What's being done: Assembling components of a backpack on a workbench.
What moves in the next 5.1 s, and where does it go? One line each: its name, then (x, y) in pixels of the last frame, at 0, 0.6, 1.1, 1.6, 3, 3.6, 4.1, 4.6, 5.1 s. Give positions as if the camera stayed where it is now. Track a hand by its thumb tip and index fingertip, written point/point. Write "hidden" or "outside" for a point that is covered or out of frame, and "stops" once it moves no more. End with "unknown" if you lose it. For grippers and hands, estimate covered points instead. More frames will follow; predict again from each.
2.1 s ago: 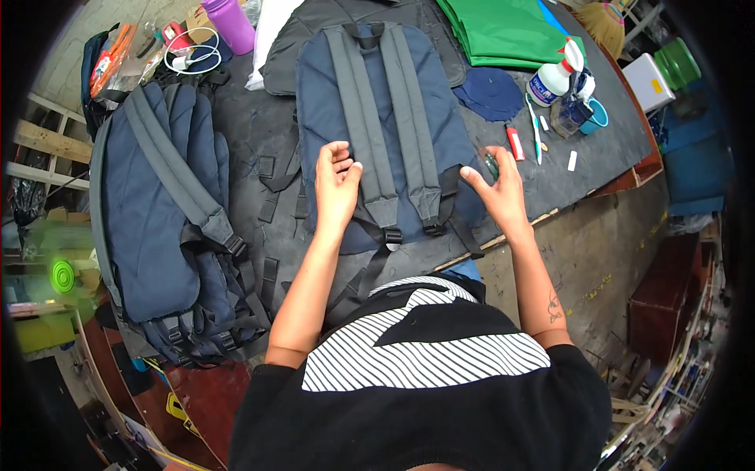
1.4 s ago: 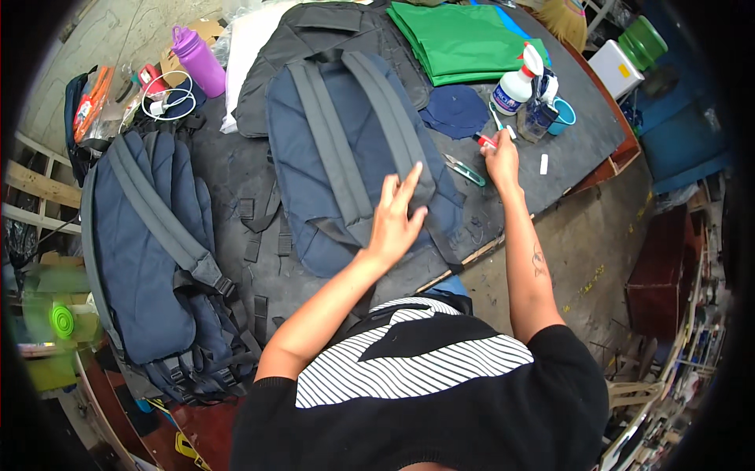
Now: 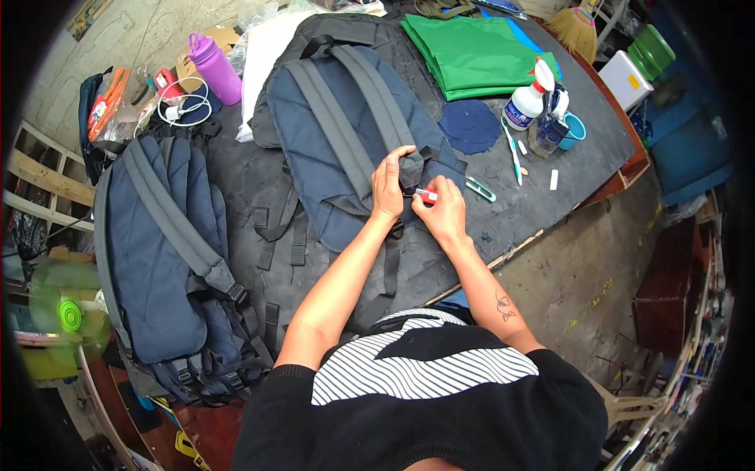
navy backpack panel with gray straps: (356, 141) (354, 139) (352, 141) (352, 138) (351, 145) (360, 145) (347, 157) (355, 151) (358, 150)
red lighter: (427, 195) (438, 173) (438, 173) (429, 192) (458, 153) (480, 153) (411, 221) (464, 183) (480, 176)
left hand: (387, 154)/(410, 150) (392, 156)/(410, 151) (387, 155)/(410, 151) (363, 151)/(394, 153) (289, 184)/(326, 143) (308, 187)/(289, 134) (292, 220)/(222, 182) (308, 222)/(297, 197) (305, 185)/(290, 172)
right hand: (418, 197)/(432, 191) (425, 173)/(441, 171) (426, 174)/(441, 170) (412, 195)/(429, 186) (452, 159)/(442, 151) (456, 167)/(454, 137) (401, 231)/(406, 201) (453, 188)/(462, 174) (435, 160)/(448, 140)

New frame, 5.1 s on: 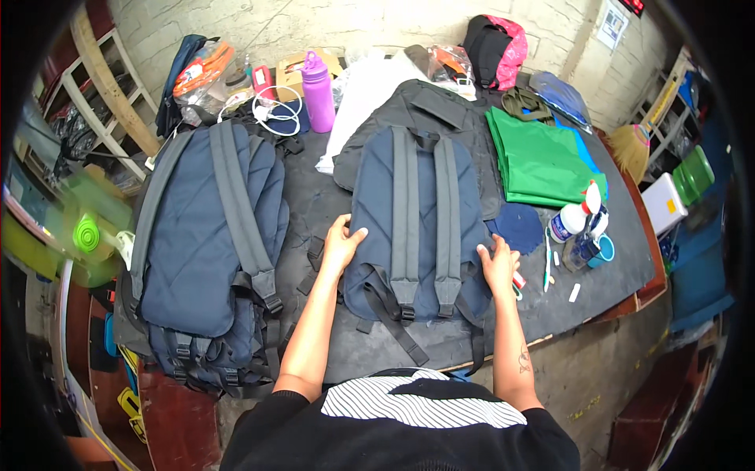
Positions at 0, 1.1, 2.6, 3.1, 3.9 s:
navy backpack panel with gray straps: (420, 221) (206, 236) (221, 232) (193, 234) (192, 240)
black quilted panel with pocket: (422, 118) (422, 118) (425, 165) (416, 188) (413, 269)
left hand: (362, 235)/(352, 218) (206, 315)/(185, 304) (386, 208)/(373, 185) (233, 283)/(229, 228) (288, 218)/(275, 189)
right hand: (480, 251)/(496, 237) (285, 286)/(287, 270) (460, 229)/(458, 230) (468, 275)/(473, 268) (477, 301)/(488, 268)

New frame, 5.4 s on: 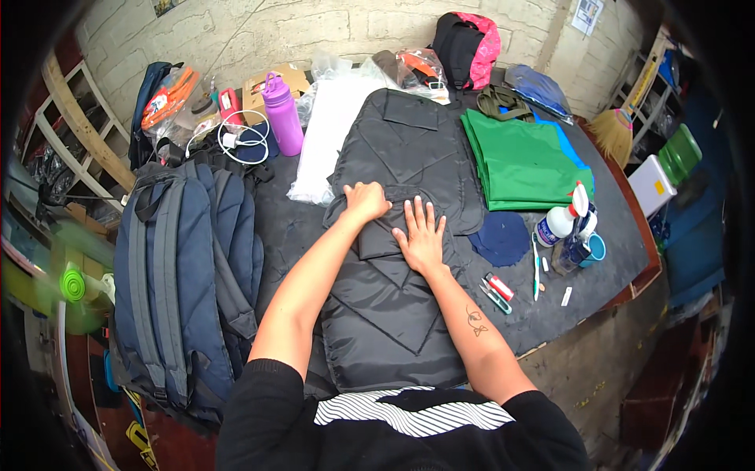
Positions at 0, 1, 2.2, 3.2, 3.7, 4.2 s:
navy backpack panel with gray straps: (175, 280) (175, 280) (175, 280) (175, 280) (159, 254) (167, 248)
green thread snips: (497, 298) (490, 293) (433, 205) (455, 226) (449, 242) hidden
black quilted panel with pocket: (389, 288) (398, 284) (409, 304) (413, 289) (403, 285) (423, 285)
left hand: (387, 205)/(379, 203) (340, 156)/(344, 170) (399, 168)/(397, 174) (271, 241)/(243, 216) (198, 226)/(188, 211) (264, 172)/(255, 160)
right hand: (395, 231)/(408, 202) (490, 300)/(498, 285) (422, 196)/(435, 189) (439, 227)/(450, 215) (440, 243)/(449, 233) (470, 212)/(481, 210)

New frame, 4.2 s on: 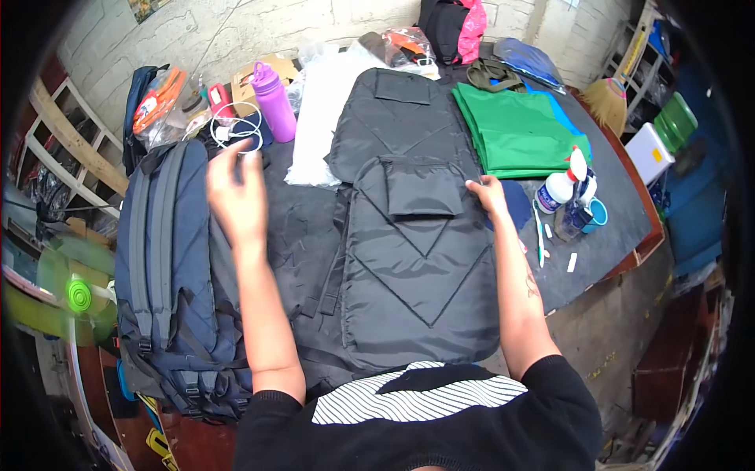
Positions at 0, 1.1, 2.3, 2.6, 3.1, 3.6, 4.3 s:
green thread snips: hidden (455, 163) (472, 170) (500, 144) (415, 247) (376, 258) (370, 252)
black quilted panel with pocket: (421, 259) (415, 275) (413, 275) (425, 249) (418, 260) stops
left hand: (248, 161)/(239, 150) (437, 143)/(432, 146) (400, 131)/(405, 138) (311, 181)/(298, 169) (364, 224)/(363, 234) (337, 244)/(340, 256) (338, 241)/(340, 246)
right hand: (461, 181)/(472, 179) (450, 164)/(462, 161) (464, 169)/(475, 158) (481, 156)/(501, 133) (405, 255)/(416, 230) (379, 264)/(382, 249) (366, 257)/(369, 247)

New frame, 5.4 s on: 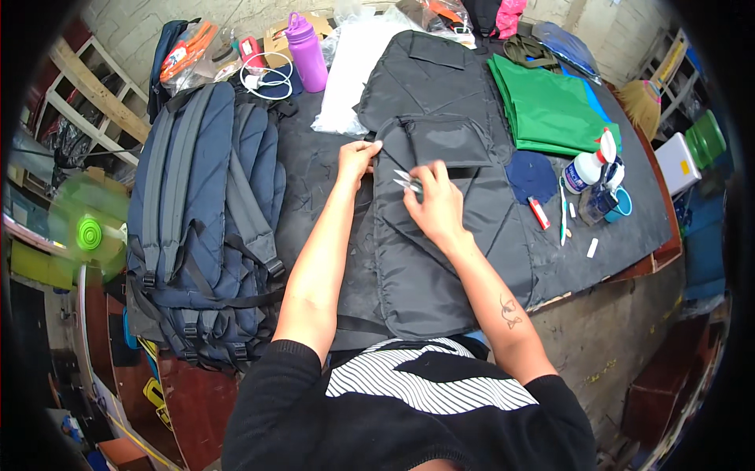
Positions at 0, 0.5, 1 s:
green thread snips: (410, 183) (383, 142) (390, 140)
right hand: (409, 189)/(415, 176) (389, 146)/(393, 142) (396, 146)/(402, 138)

